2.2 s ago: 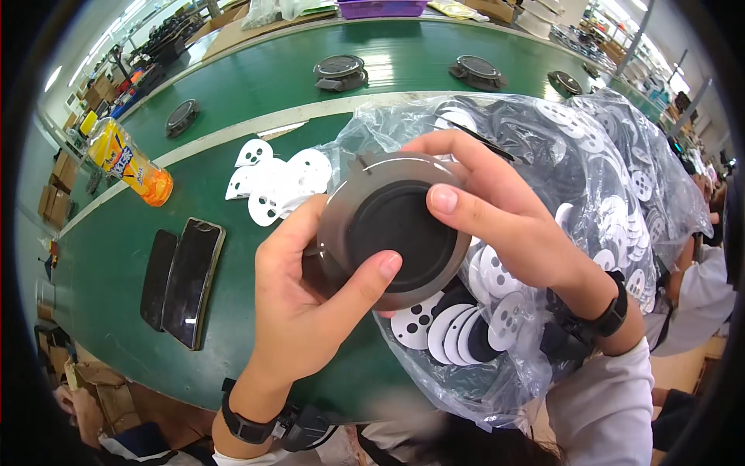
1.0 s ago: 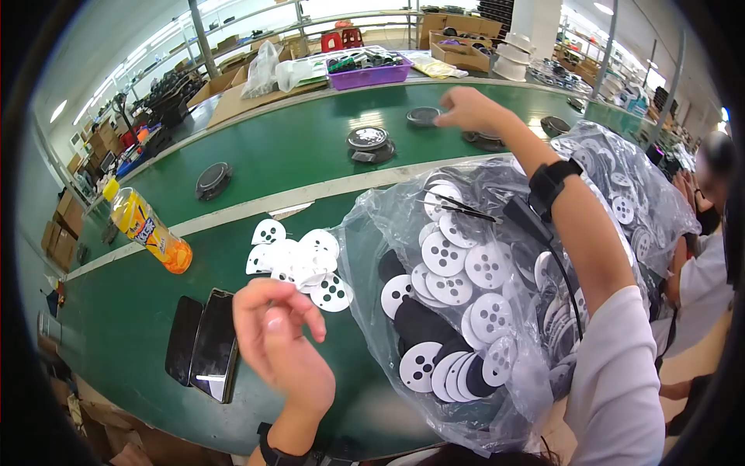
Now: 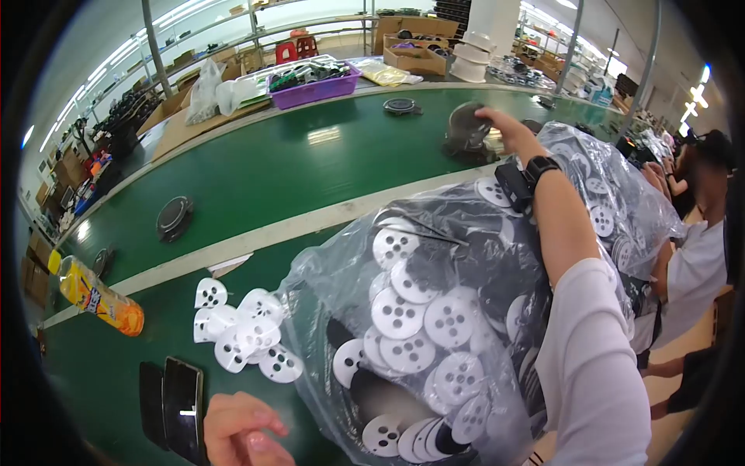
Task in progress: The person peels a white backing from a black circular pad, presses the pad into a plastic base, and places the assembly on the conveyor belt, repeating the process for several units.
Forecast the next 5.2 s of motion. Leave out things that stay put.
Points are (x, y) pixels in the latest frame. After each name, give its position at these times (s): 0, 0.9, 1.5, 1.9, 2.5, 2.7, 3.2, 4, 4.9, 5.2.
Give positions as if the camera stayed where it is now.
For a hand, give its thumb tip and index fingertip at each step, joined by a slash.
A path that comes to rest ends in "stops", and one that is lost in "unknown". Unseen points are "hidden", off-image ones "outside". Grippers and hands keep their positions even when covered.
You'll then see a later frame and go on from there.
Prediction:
gray plastic base: (468, 121) (277, 410) (208, 405) stops
gray plastic base: (468, 147) (349, 426) (244, 452) stops
gray plastic base: (175, 218) (175, 218) (202, 213) (212, 190) (270, 446) (244, 392) (177, 381) stops
bunch of white paper backings: (236, 324) (236, 324) (236, 324) (236, 324) (236, 324) (236, 324) (236, 324) (229, 307) (205, 272) outside
left hand: (264, 436)/(263, 412) outside/(149, 460) unknown
right hand: (474, 112)/(477, 114) (286, 443)/(231, 406) (205, 243)/(194, 203) (205, 202)/(196, 181) outside/(228, 436) (248, 443)/(221, 415) outside/(236, 463) (227, 374)/(187, 322) (124, 378)/(125, 370) outside

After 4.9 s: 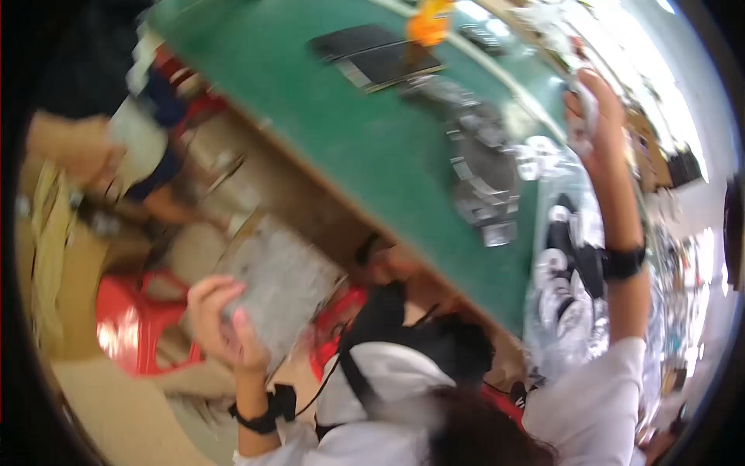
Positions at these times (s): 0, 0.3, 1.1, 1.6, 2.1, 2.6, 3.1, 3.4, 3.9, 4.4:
gray plastic base: (503, 9) (503, 9) (503, 9) (503, 9) (503, 9) (503, 9) (503, 9) (503, 9) (558, 102) (560, 107)
bunch of white paper backings: (582, 111) (240, 277) (279, 250) (279, 250) (279, 250) (279, 250) (279, 250) hidden hidden hidden
white paper backing: (537, 157) (537, 157) (537, 157) (536, 158) (347, 298) (262, 273) hidden hidden hidden hidden
left hand: (238, 309)/(237, 289) (160, 340)/(166, 332) (253, 309)/(234, 295) (234, 304)/(207, 286) (354, 303)/(347, 260) (265, 304)/(256, 278) (472, 228)/(514, 139) (506, 196)/(533, 128) (543, 139)/(556, 97) (518, 106)/(524, 91)
right hand: (575, 75)/(574, 74) (202, 282)/(211, 271) (544, 115)/(539, 90) (542, 164)/(537, 143) (433, 320)/(418, 255) (551, 153)/(552, 130) (519, 169)/(516, 140) (547, 147)/(544, 106) (562, 128)/(551, 92) (553, 123)/(561, 107)

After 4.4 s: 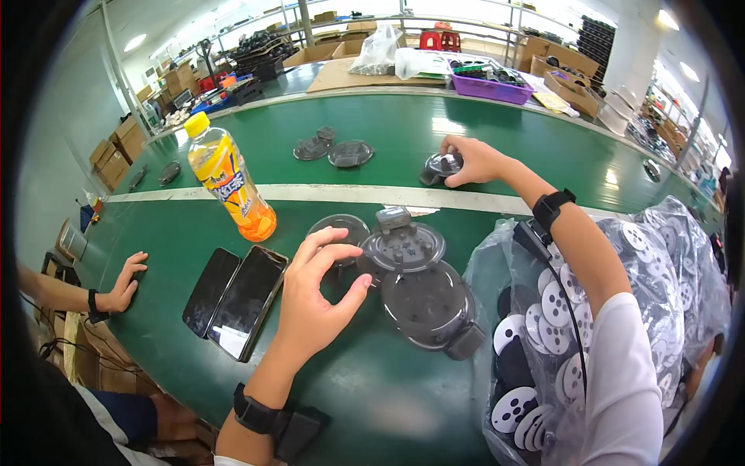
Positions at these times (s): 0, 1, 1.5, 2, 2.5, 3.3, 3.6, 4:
gray plastic base: (426, 303) (426, 303) (426, 303) (426, 303) (426, 303) (466, 282) (459, 264) (423, 226)
gray plastic base: (442, 167) (433, 223) (433, 223) (433, 223) (433, 223) (433, 223) hidden hidden
pair of gray plastic bases: (335, 150) (345, 155) (358, 144) (341, 158) (326, 362) stops
left hand: (362, 280)/(357, 254) (404, 339)/(404, 289) (403, 337)/(401, 290) (396, 327)/(388, 284) (310, 251)/(308, 241) (425, 300)/(429, 275) (425, 292)/(418, 242) (434, 395)/(465, 347)
right hand: (449, 187)/(448, 155) (361, 176)/(339, 148) (363, 119)/(360, 123) (353, 139)/(361, 137) (349, 220)/(357, 198) (492, 282)/(485, 277) (495, 274)/(468, 278) (412, 237)/(415, 204)

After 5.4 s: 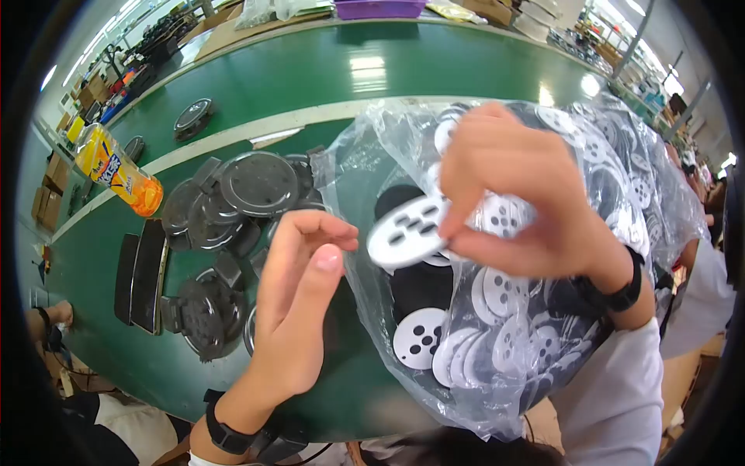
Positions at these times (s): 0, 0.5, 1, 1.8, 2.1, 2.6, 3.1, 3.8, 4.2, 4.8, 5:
black circular pad: (410, 231) (368, 315) (382, 329) (383, 326) (390, 319) (384, 319) (386, 319) (385, 313) (387, 320) (390, 329) (386, 329)
white paper backing: (410, 232) (369, 321) hidden hidden hidden hidden hidden hidden hidden hidden hidden
left hand: (339, 252)/(353, 240) (390, 326)/(380, 314) (386, 334)/(368, 329) (383, 342)/(361, 341) (386, 339)/(365, 338) (390, 343)/(366, 344) (387, 346)/(359, 348) (390, 351)/(367, 343) (399, 355)/(382, 332) (391, 350)/(382, 344) (387, 351)/(355, 351)
right hand: (455, 234)/(466, 234) (408, 296)/(399, 283) (391, 328)/(386, 310) (395, 334)/(379, 331) (392, 344)/(380, 321) (396, 334)/(382, 341) (380, 351)/(373, 342) (377, 353)/(375, 341) (394, 366)/(382, 331) (393, 339)/(373, 352) (397, 337)/(382, 345)

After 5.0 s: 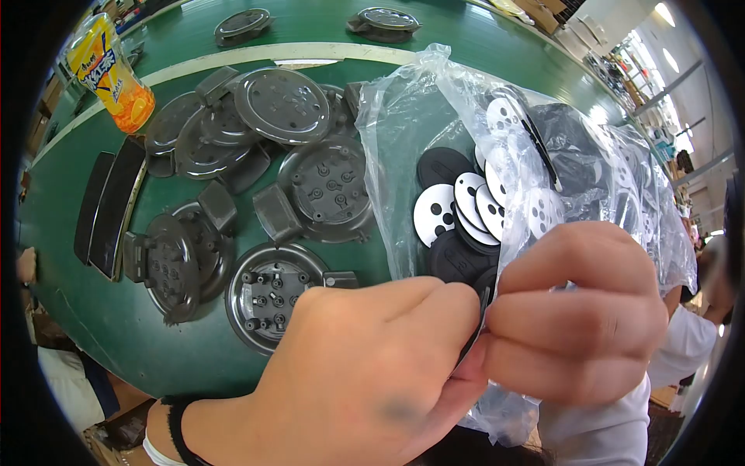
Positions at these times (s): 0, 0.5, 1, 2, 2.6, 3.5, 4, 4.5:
black circular pad: (478, 320) (493, 232) (502, 344) (515, 344) (516, 344) hidden hidden hidden
white paper backing: hidden (459, 241) (460, 355) hidden hidden hidden hidden hidden
left hand: (470, 349)/(432, 349) (471, 275)/(448, 221) (507, 392)/(494, 349) (470, 364)/(445, 358) (506, 378)/(484, 360) unknown
right hand: (484, 330)/(483, 343) (525, 254)/(557, 223) (540, 324)/(597, 287) (545, 325)/(575, 307) (547, 300)/(593, 306) unknown

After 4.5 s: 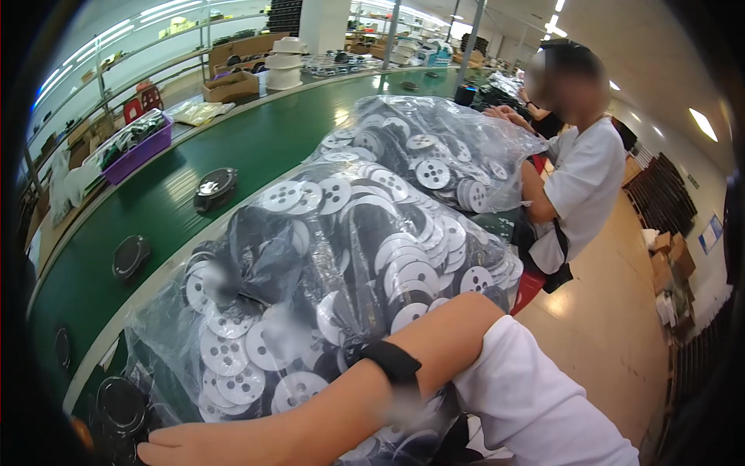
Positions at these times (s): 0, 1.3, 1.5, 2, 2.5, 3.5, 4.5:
gray plastic base: (121, 403) (121, 403) (121, 403) (121, 403) (121, 403) (117, 409) (154, 458)
black circular pad: hidden hidden hidden hidden outside (152, 433) (147, 452)
white paper backing: hidden (108, 343) (125, 337) (115, 352) stops
right hand: outside (98, 327)/(100, 320) (118, 322)/(115, 316) unknown

